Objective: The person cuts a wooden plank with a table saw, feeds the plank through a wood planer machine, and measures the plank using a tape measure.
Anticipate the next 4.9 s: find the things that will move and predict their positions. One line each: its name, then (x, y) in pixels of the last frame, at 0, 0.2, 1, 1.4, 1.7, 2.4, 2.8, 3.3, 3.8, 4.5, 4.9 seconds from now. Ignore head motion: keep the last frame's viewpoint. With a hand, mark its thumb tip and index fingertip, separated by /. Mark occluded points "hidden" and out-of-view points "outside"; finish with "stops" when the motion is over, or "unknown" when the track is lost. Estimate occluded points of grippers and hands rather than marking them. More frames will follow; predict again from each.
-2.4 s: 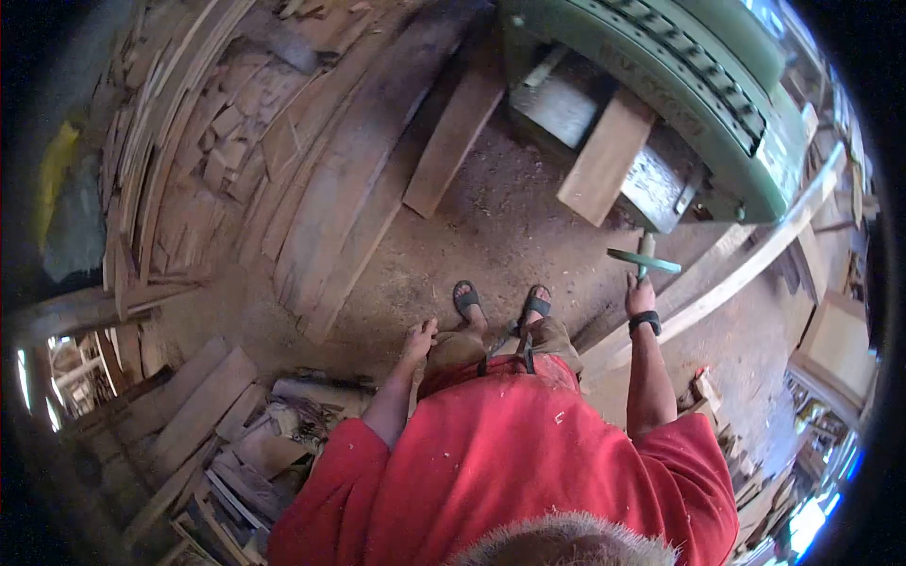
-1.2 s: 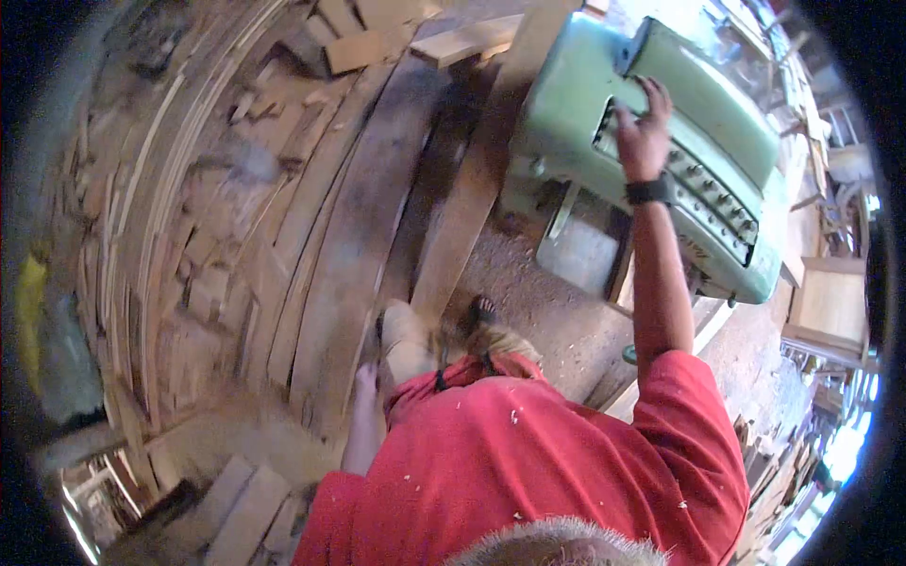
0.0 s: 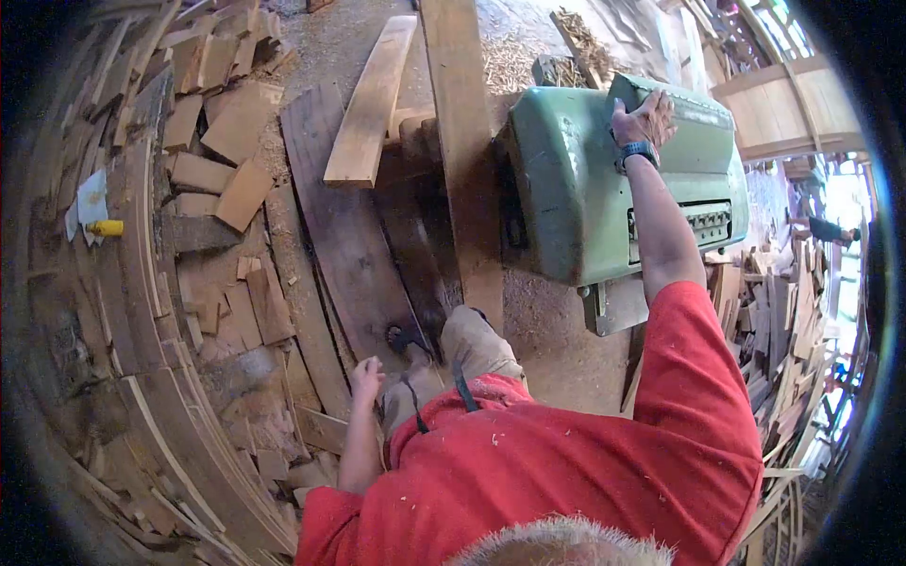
light wooden plank: (579, 50) (579, 50) (579, 50) (579, 50) (579, 50) (594, 71) (592, 67) (595, 66) (583, 61) (568, 40) (567, 32)
left hand: (372, 358)/(375, 360) (385, 326)/(386, 327) (509, 69)/(509, 82) (557, 34)/(547, 46) (573, 38)/(564, 46) (583, 50)/(566, 56) (580, 41)/(574, 51) (572, 35)/(563, 40) (574, 46)/(568, 54) (557, 27)/(563, 32) (553, 15)/(558, 19)
right hand: (621, 101)/(661, 89) (624, 103)/(664, 88) (627, 98)/(661, 77) (627, 92)/(655, 72) unknown

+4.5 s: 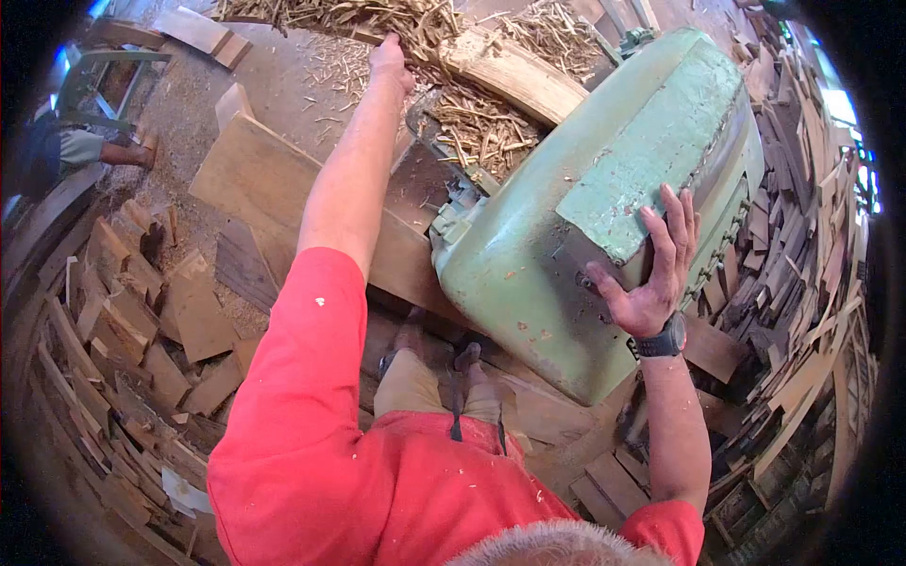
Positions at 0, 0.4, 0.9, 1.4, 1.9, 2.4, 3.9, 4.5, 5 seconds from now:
light wooden plank: (425, 42) (414, 26) (389, 40) (289, 30) (195, 151) (252, 245) (639, 480) (649, 441) (625, 450)
left hand: (394, 31)/(407, 27) (372, 14)/(385, 10) (331, 33)/(339, 31) (218, 34)/(229, 27) (132, 117)/(146, 80) (209, 165)/(252, 98) (608, 453)/(627, 410) (624, 402)/(617, 393) (629, 438)/(612, 438)
right hand: (600, 260)/(646, 209) (603, 261)/(650, 209) (605, 261)/(654, 210) (605, 264)/(651, 214) (599, 273)/(650, 222) (610, 279)/(659, 238) (575, 489)/(600, 443) (591, 481)/(610, 468) (584, 483)/(588, 470)

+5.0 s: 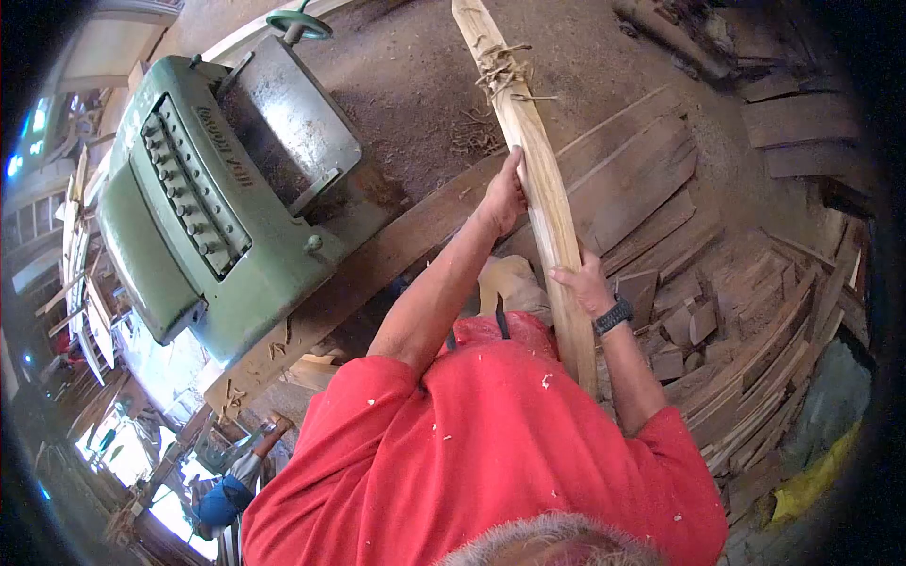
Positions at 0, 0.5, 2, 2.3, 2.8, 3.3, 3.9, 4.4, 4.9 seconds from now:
light wooden plank: (532, 163) (543, 135) outside outside outside outside outside outside outside
left hand: (516, 147)/(540, 164) (496, 95)/(555, 106) outside outside outside outside outside outside outside
right hand: (553, 272)/(556, 241) (570, 254)/(577, 210) outside outside outside outside outside outside outside

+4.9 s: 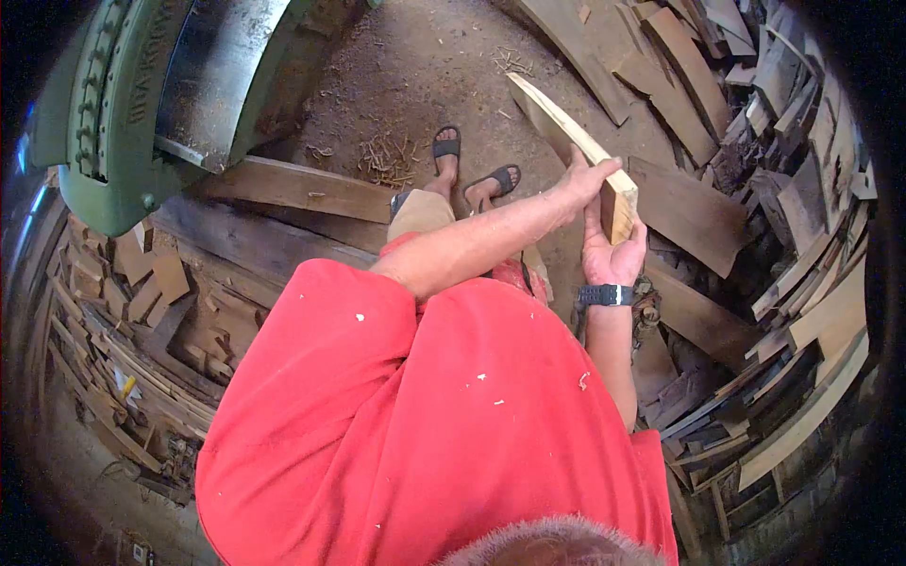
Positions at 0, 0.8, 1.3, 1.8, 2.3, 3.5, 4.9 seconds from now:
light wooden plank: (578, 144) (611, 171) (567, 166) (537, 171) (533, 183) (530, 187) (510, 172)
yellow tape measure: hidden hidden hidden hidden hidden (614, 288) (642, 280)
left hand: (613, 160)/(581, 144) (619, 162)/(622, 180) (557, 154)/(566, 166) (543, 185)/(527, 188) (541, 218)/(525, 211) (522, 211)/(512, 208) (481, 202)/(491, 214)
right hand: (636, 212)/(620, 191) (667, 215)/(644, 202) (616, 292)/(612, 294) (600, 281)/(598, 273) (589, 274)/(587, 263) (611, 294)/(614, 279) (642, 289)/(633, 272)

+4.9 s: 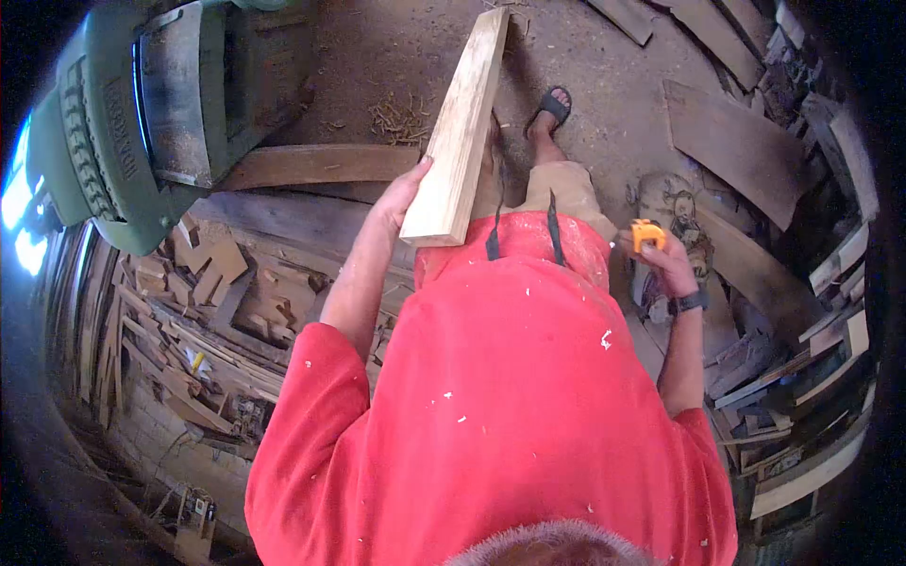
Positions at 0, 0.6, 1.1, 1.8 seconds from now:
yellow tape measure: (647, 235) (587, 77) (476, 130) (490, 141)
left hand: (432, 160)/(452, 170) (448, 178)/(467, 187) (441, 171)/(467, 180) (435, 167)/(463, 178)
right hand: (645, 248)/(638, 224) (602, 90)/(574, 61) (466, 141)/(476, 128) (485, 149)/(487, 137)

